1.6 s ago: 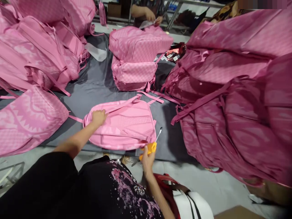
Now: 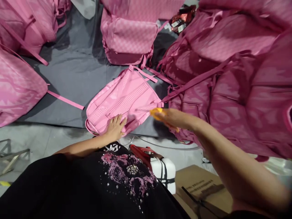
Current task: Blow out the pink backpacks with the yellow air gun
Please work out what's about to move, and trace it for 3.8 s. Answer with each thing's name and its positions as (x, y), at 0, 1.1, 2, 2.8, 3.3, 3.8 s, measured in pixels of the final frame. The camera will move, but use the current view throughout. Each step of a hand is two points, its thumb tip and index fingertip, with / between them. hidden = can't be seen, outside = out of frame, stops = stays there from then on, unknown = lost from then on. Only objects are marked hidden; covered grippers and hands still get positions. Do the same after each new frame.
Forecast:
pink backpack: (123, 102) (125, 103) (118, 102) (111, 99) (109, 99) (106, 99)
yellow air gun: (158, 114) (136, 150) (129, 144) (109, 146) (108, 148) (108, 149)
left hand: (125, 131)/(125, 116) (98, 108)/(100, 108) (95, 99)/(106, 105) (97, 104)/(105, 109) unknown
right hand: (157, 111)/(160, 116) (135, 153)/(138, 154) (126, 145)/(128, 147) (106, 149)/(109, 150) unknown

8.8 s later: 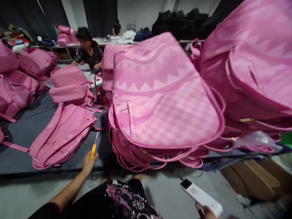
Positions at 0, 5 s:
white power bank: (202, 197) (179, 170)
left hand: (98, 153)/(94, 154) (187, 164)/(190, 174)
right hand: (200, 201)/(207, 204) (209, 201)/(207, 211)

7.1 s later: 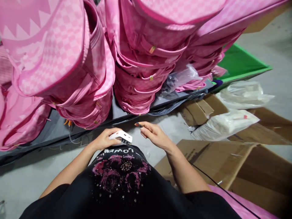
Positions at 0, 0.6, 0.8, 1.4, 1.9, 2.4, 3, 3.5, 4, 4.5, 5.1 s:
white power bank: (121, 136) (122, 136) (122, 136) (120, 138) (118, 138) (116, 137) (114, 141) (116, 145) (114, 144) (113, 141) (113, 141)
black charging cable: (201, 170) (138, 135) (136, 134) (133, 137) (130, 137) (128, 136) (163, 134) (181, 145) (162, 132) (171, 134) (170, 134)
left hand: (121, 142)/(124, 134) (123, 140)/(125, 132) (122, 140)/(124, 132) (119, 139)/(122, 133) (116, 139)/(120, 133) (115, 139)/(118, 133) (115, 146)/(118, 135) (117, 147)/(121, 139) (117, 147)/(120, 140) (115, 143)/(120, 135) (114, 143)/(119, 135)
right hand: (139, 127)/(133, 126) (140, 136)/(133, 136) (139, 135)/(132, 135) (133, 139)/(127, 138) (131, 139)/(124, 138) (129, 137)/(124, 138) (123, 135)/(121, 136) (122, 141)/(124, 140) (124, 139)/(124, 141) (122, 135)/(122, 137) (122, 135)/(120, 136)

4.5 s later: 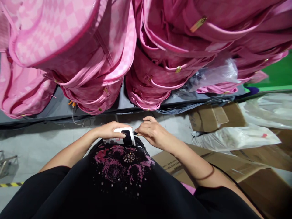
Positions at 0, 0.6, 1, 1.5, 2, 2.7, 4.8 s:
white power bank: (125, 135) (125, 135) (125, 135) (124, 135) (124, 135) (115, 134) hidden
black charging cable: (208, 162) (206, 162) (206, 161) (189, 146) (187, 147) (201, 144) hidden
left hand: (127, 138)/(134, 131) (126, 138)/(132, 131) (126, 138)/(132, 131) (125, 138)/(132, 131) (126, 136)/(131, 130) (116, 128)/(118, 124) (18, 153)/(29, 152)
right hand: (138, 133)/(136, 135) (137, 133)/(135, 133) (136, 133)/(134, 134) (135, 133)/(133, 135) (131, 132)/(130, 133) (115, 131)/(115, 129) unknown

